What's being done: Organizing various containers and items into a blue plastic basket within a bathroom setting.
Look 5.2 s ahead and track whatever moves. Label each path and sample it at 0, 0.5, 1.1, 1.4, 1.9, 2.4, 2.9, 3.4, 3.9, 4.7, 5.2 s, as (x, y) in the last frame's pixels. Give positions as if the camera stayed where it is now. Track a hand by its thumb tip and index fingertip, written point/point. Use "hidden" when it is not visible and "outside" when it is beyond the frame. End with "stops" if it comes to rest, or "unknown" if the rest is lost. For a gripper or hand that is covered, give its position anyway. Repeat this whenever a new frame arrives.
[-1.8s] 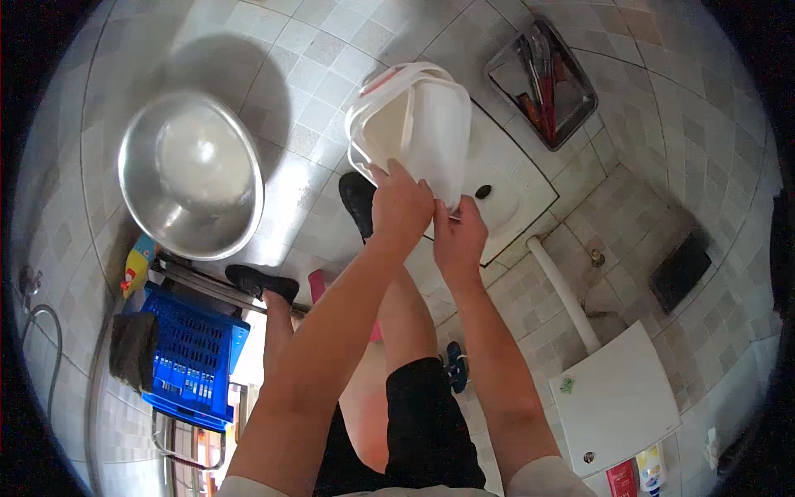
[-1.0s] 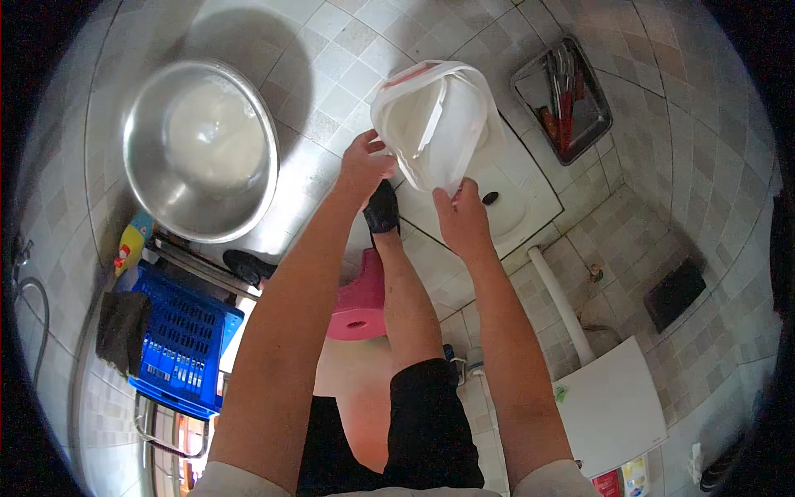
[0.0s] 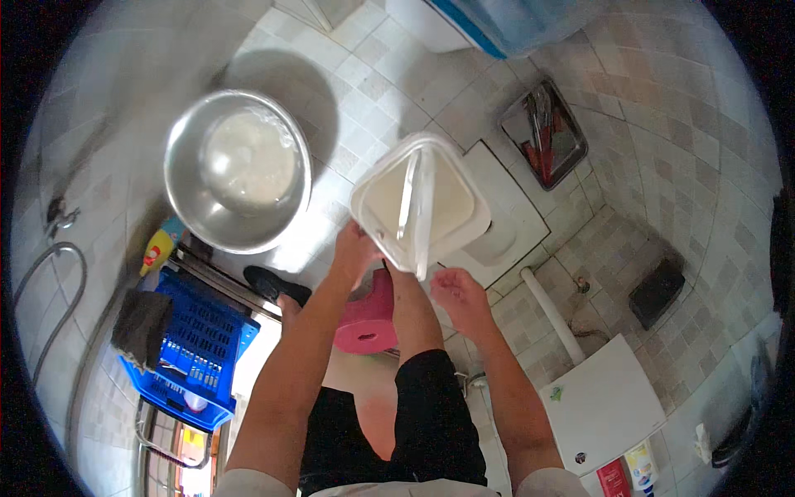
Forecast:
white plastic bucket with lid: (419, 203) (352, 259) (306, 300) (297, 300) (303, 297) (314, 293) (316, 291) (313, 297) (312, 293) (236, 328) (175, 363)
left hand: (383, 229)/(380, 216) (318, 305)/(314, 284) (291, 351)/(286, 334) (284, 350)/(281, 336) (289, 347)/(286, 340) (299, 346)/(293, 326) (302, 347)/(293, 329) (303, 352)/(292, 332) (303, 348)/(297, 332) (271, 378)/(242, 367) (242, 415)/(213, 410)
right hand: (435, 290)/(440, 276) (418, 308)/(424, 298) (471, 156)/(473, 152) (530, 45)/(516, 48) outside outside/(540, 5) outside outside (384, 198)/(384, 155) (283, 340)/(289, 308) unknown

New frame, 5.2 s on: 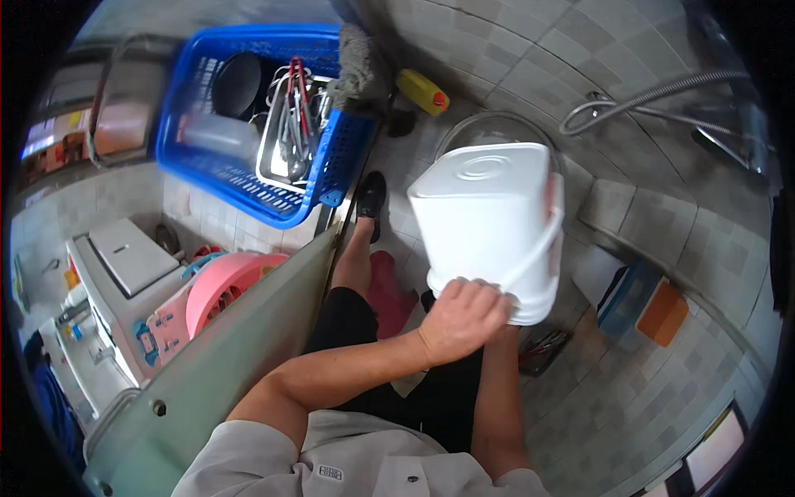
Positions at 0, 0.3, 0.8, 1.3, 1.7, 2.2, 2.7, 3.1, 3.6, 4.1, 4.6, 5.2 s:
white plastic bucket with lid: (489, 226) (555, 222) (616, 280) (609, 276) (603, 271) (578, 242) (452, 194) (337, 115) (259, 139) (264, 160) (247, 148) (244, 147)
left hand: (494, 317)/(505, 297) (533, 341)/(546, 325) (560, 384)/(561, 376) (552, 381)/(556, 375) (546, 378)/(551, 373) (532, 365)/(539, 354) (453, 279)/(450, 209) (271, 166)/(257, 100) (232, 143)/(216, 122) (258, 165)/(237, 147) (245, 161)/(225, 142) (243, 152)/(222, 133)

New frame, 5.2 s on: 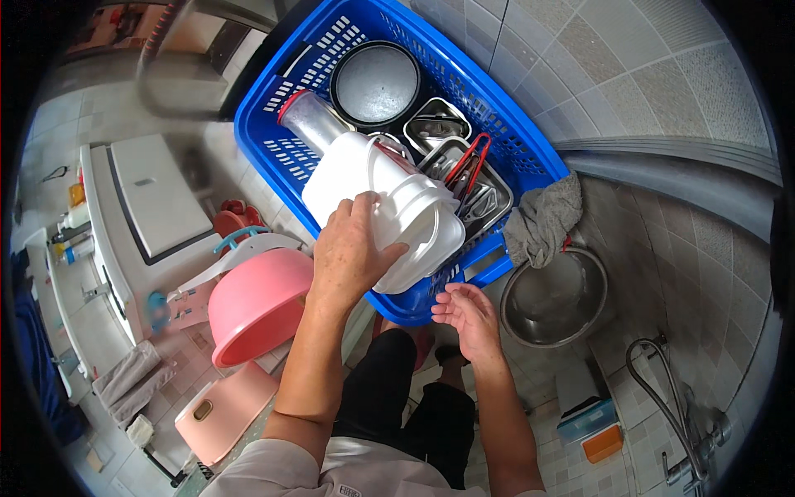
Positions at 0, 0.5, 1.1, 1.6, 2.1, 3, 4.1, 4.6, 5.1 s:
orange plastic container: (602, 445) (602, 445) (602, 445) (602, 445) (602, 445) (595, 440) (591, 445) (584, 454) (535, 443)
cream square lid: hidden hidden hidden (601, 427) (601, 427) (594, 430) (593, 432) (589, 437) (547, 428)
left hand: (399, 248)/(375, 200) (415, 264)/(382, 215) (511, 330)/(508, 299) (498, 411)/(506, 395) (537, 423)/(546, 405) (614, 454)/(623, 428) (615, 446)/(615, 432) (612, 444)/(605, 432) (546, 429)/(542, 426)
right hand: (457, 291)/(451, 289) (472, 303)/(464, 298) (501, 362)/(494, 356) (523, 400)/(518, 394) (561, 448)/(558, 440) (599, 457)/(589, 444) (594, 458)/(595, 446) (572, 466)/(578, 456) (513, 466)/(520, 451)

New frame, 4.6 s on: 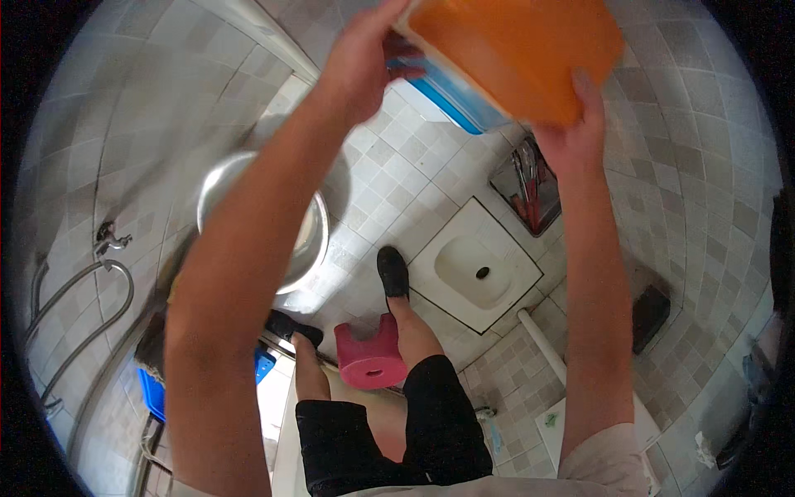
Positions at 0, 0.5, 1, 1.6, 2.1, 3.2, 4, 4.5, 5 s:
orange plastic container: (515, 52) (457, 247) (460, 213) (458, 250) (483, 286) (396, 287) (254, 331) (206, 378) (157, 383)
cream square lid: (447, 62) (373, 256) (269, 252) (250, 259) (287, 319) (295, 325) (198, 400) (198, 398) (143, 364)
left hand: outside/(427, 11) (367, 269)/(383, 259) (284, 309)/(273, 297) (251, 314)/(246, 317) (272, 334)/(269, 331) (287, 355)/(283, 349) (207, 414)/(207, 405) (192, 410)/(212, 392) (177, 402)/(171, 381)
right hand: (581, 75)/(558, 53) (525, 299)/(507, 257) (480, 287)/(507, 237) (455, 290)/(516, 233) (477, 305)/(501, 261) (419, 318)/(429, 272) (259, 373)/(256, 338) (200, 405)/(206, 358) (141, 419)/(124, 379)

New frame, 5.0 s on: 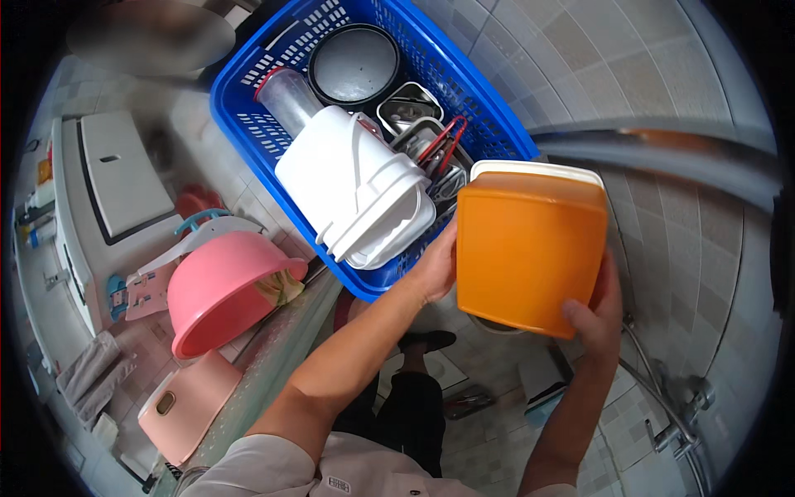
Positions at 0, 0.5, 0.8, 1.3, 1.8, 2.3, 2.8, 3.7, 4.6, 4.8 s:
orange plastic container: (530, 252) (499, 168) (491, 160) (476, 152) (473, 144) (467, 155) (394, 80) stops
cream square lid: (534, 170) (491, 102) (481, 99) (475, 81) (434, 96) (436, 109) (353, 62) stops
blue plastic basket: (366, 137) (366, 137) (366, 137) (366, 137) (366, 137) (366, 137) (366, 137) (361, 133) (340, 111) (329, 107)
left hand: (463, 213)/(488, 210) (445, 186)/(478, 185) (440, 181)/(470, 176) (435, 185)/(462, 178) (431, 185)/(451, 171) (426, 196)/(444, 187) (457, 246)/(451, 237) (317, 228)/(298, 221) (283, 198)/(280, 198) (279, 195)/(276, 195)
right hand: (568, 305)/(590, 237) (547, 175)/(552, 122) (532, 172)/(547, 118) (508, 145)/(513, 107) (512, 162)/(520, 99) (516, 177)/(521, 125) (560, 222)/(575, 216) (493, 227)/(497, 213) (455, 142)/(460, 151) (445, 131)/(451, 138)

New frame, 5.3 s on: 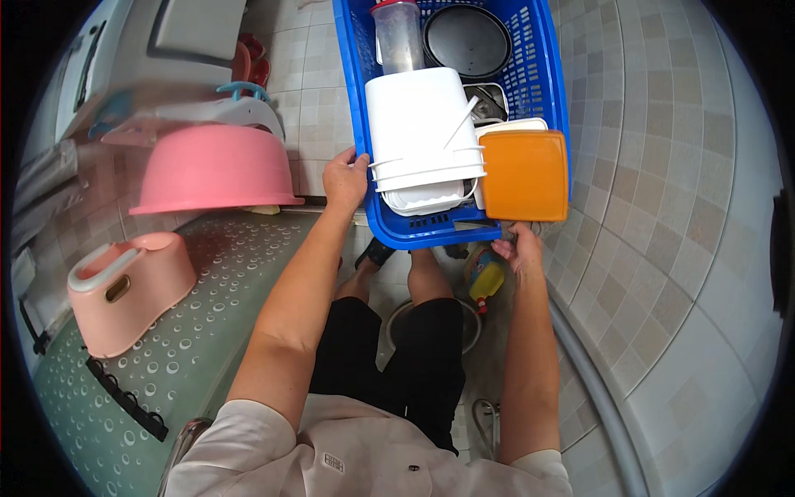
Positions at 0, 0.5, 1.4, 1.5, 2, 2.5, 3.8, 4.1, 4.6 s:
blue plastic basket: (453, 109) (455, 101) (461, 84) stops
left hand: (364, 156)/(358, 149) (366, 167)/(359, 162) (282, 241)/(277, 240) (275, 266)/(271, 265) (243, 246)/(241, 247) (228, 177)/(230, 182) outside unknown
right hand: (512, 226)/(512, 227) (508, 237)/(506, 235) (701, 299)/(723, 275) (722, 322)/(747, 300) unknown

